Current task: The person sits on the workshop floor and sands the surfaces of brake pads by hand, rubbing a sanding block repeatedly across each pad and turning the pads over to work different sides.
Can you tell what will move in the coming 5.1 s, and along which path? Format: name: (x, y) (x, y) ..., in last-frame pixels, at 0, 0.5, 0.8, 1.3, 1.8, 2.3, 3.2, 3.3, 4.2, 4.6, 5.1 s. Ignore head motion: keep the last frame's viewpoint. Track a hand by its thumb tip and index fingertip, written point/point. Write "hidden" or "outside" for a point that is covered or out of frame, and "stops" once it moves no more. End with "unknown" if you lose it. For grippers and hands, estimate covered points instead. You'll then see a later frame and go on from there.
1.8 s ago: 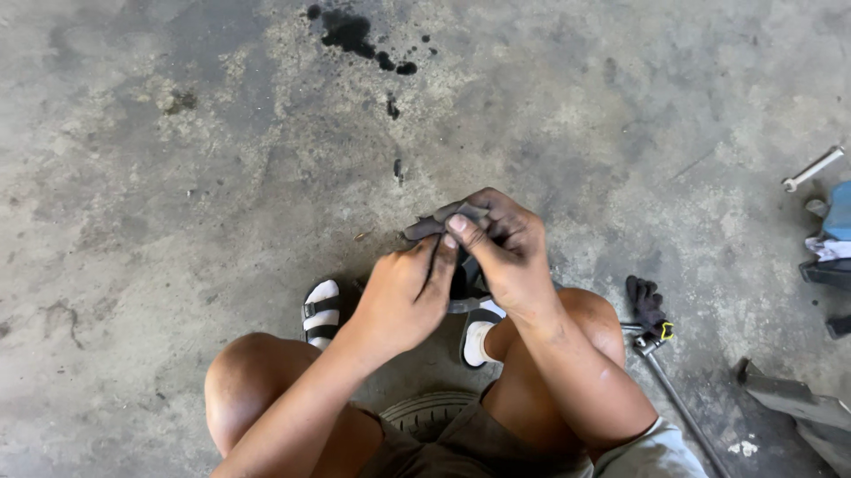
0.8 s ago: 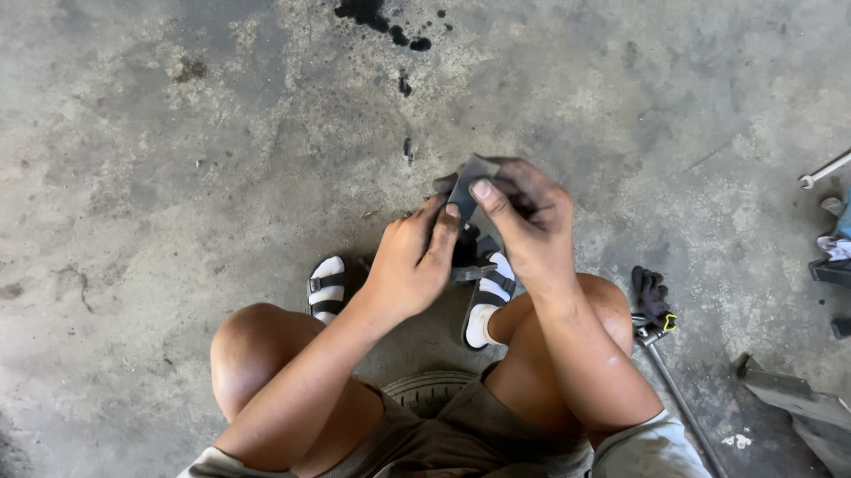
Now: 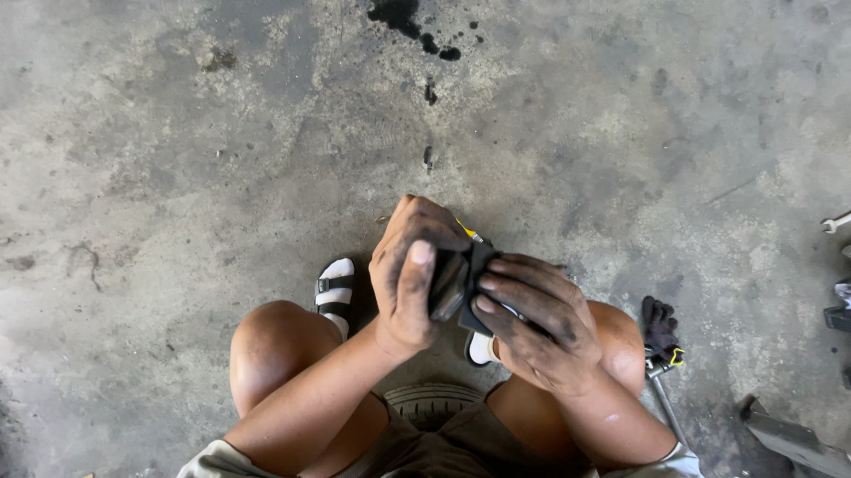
dark gray brake pad: (448, 283) (457, 291) (459, 289) (464, 287) (469, 281) (466, 281) (463, 287) stops
folded dark sandpaper: (479, 285) (486, 281) (480, 295) (485, 294) (485, 295) (484, 295) (504, 263) (488, 296) (502, 270) (504, 259) (508, 262)
left hand: (426, 248)/(456, 245) (457, 255)/(443, 270) (455, 258)/(442, 272) (462, 256)/(448, 271) (467, 246)/(447, 266) (465, 245)/(444, 265) (464, 245)/(443, 263) (464, 247)/(442, 262) (463, 250)/(444, 267) stops
right hand: (477, 302)/(480, 300) (480, 313)/(498, 311) (465, 327)/(475, 319) (471, 350)/(470, 334) (481, 336)/(500, 347) (485, 331)/(486, 313) (507, 284)/(495, 281) (473, 322)/(482, 319) (508, 298)/(493, 291) (510, 281)/(494, 284) (511, 286)/(506, 286)

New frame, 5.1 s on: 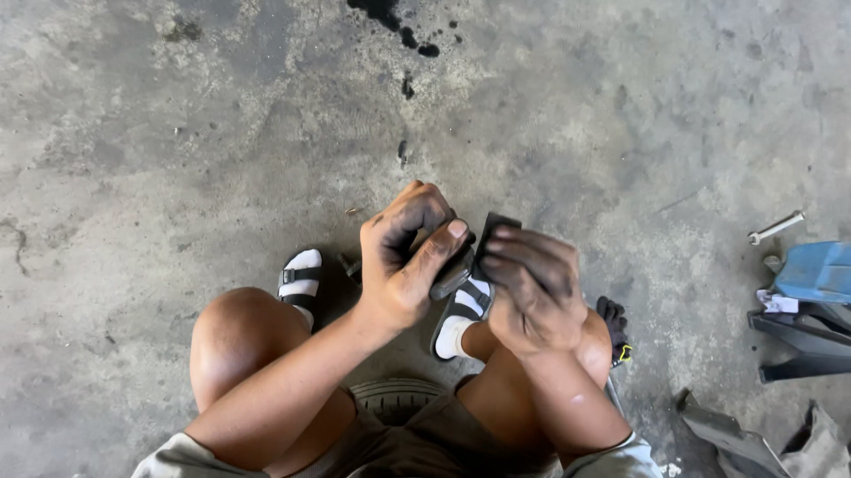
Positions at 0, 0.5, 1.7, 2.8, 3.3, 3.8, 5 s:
dark gray brake pad: (453, 267) (452, 265) (451, 262) (449, 263) (443, 261) (445, 261) (428, 285)
folded dark sandpaper: (495, 242) (497, 232) (490, 241) (479, 246) (467, 260) (477, 262) (464, 224)
left hand: (457, 226)/(437, 244) (457, 226)/(440, 246) (457, 223)/(433, 239) (450, 223)/(425, 240) (448, 224)/(424, 241) (445, 230)/(431, 243) (427, 243)/(424, 246)
right hand: (496, 266)/(492, 265) (497, 258)/(493, 254) (493, 265)/(485, 264) (481, 265)/(478, 272) (468, 275)/(466, 277) (466, 276)/(473, 276) (481, 215)/(473, 202)

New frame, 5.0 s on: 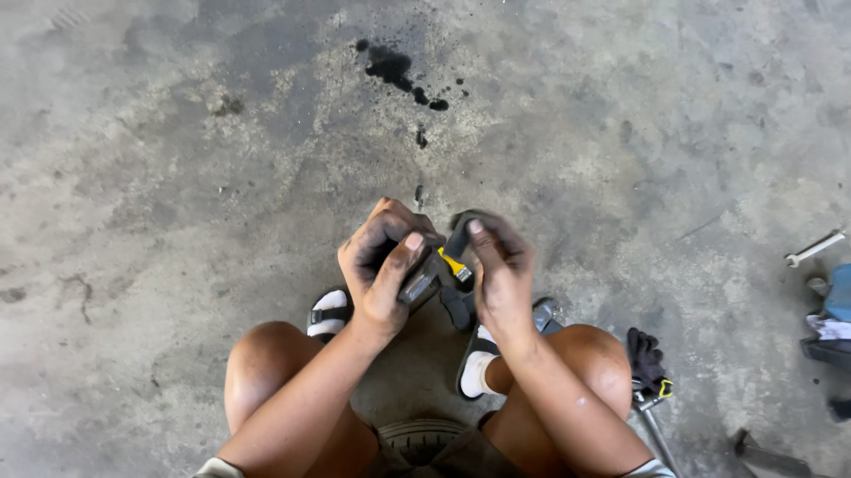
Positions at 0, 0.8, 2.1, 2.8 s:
dark gray brake pad: (420, 279) (450, 225) (431, 239) (436, 284)
folded dark sandpaper: (460, 236) (497, 229) (495, 223) (465, 250)
left hand: (416, 242)/(416, 247) (420, 202)/(445, 193) (429, 176)/(453, 199) (452, 205)/(477, 239)
right hand: (474, 228)/(467, 217) (514, 217)/(505, 217) (498, 230)/(499, 219) (465, 269)/(468, 265)

